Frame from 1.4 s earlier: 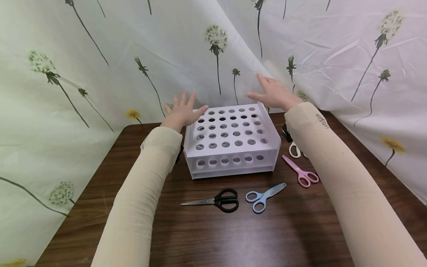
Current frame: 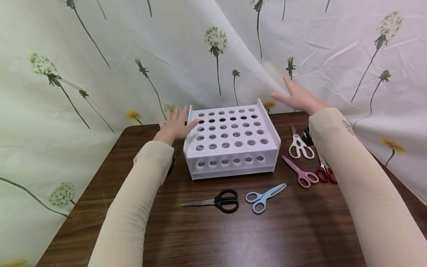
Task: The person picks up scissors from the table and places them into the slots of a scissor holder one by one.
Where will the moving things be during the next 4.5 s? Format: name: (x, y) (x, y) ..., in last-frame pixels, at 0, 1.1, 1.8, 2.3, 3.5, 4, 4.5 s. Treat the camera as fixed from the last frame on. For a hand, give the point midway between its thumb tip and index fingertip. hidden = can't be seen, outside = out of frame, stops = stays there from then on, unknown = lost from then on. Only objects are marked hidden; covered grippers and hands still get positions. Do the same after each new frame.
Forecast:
right hand: (269, 83) (282, 93) (291, 105) (293, 117) (293, 136) (293, 144) (294, 146)

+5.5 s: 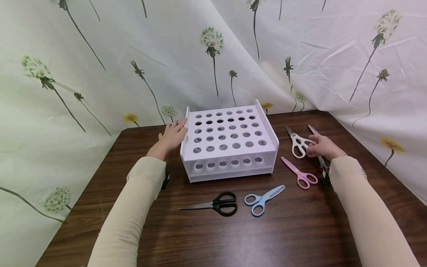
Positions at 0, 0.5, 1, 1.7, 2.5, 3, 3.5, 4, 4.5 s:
white kitchen scissors: (298, 141) (298, 140) (301, 126) (296, 97) (286, 100) (280, 105) (279, 110) (277, 109) (274, 110)
right hand: (299, 144) (302, 140) (307, 126) (308, 100) (301, 91) (295, 88) (291, 87) (288, 88) (287, 91)

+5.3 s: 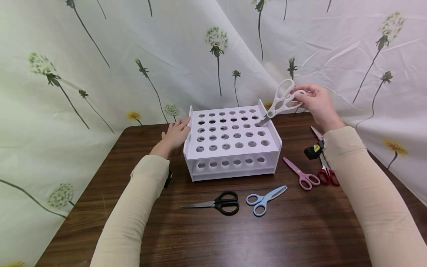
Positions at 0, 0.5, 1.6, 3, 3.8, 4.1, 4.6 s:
white kitchen scissors: (275, 110) (270, 111) (262, 116) (260, 118) stops
right hand: (283, 92) (277, 91) (262, 95) (263, 97) (276, 99) (284, 100) (294, 101)

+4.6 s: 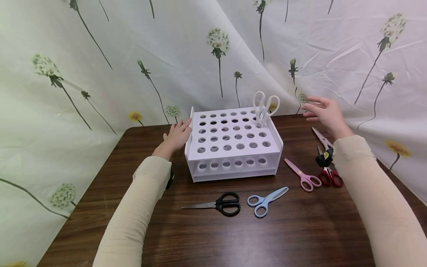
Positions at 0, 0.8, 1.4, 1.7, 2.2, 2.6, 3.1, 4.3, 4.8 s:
right hand: (296, 102) (314, 108) (318, 110) (321, 113) (326, 119) (330, 124) (331, 130) (331, 142) (330, 147)

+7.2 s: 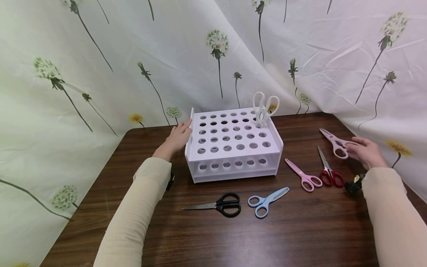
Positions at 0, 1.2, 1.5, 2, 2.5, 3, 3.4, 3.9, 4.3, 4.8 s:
large pale pink scissors: (336, 142) (335, 126) (338, 121) (337, 116) (334, 109) (332, 101) (331, 97) (328, 93) (324, 91) (315, 97)
right hand: (336, 140) (349, 118) (353, 111) (352, 107) (353, 100) (355, 91) (355, 88) (354, 84) (351, 82) (340, 80)

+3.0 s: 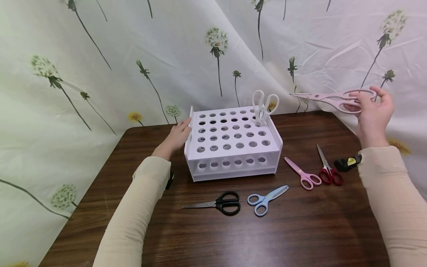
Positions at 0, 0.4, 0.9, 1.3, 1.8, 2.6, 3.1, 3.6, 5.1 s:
large pale pink scissors: (332, 99) (330, 95) (327, 91) (324, 90) (314, 96) (298, 105) (295, 107) (290, 109) (280, 111)
right hand: (355, 90) (355, 86) (354, 82) (351, 80) (340, 79) (316, 82) (308, 83) (299, 84) (286, 87)

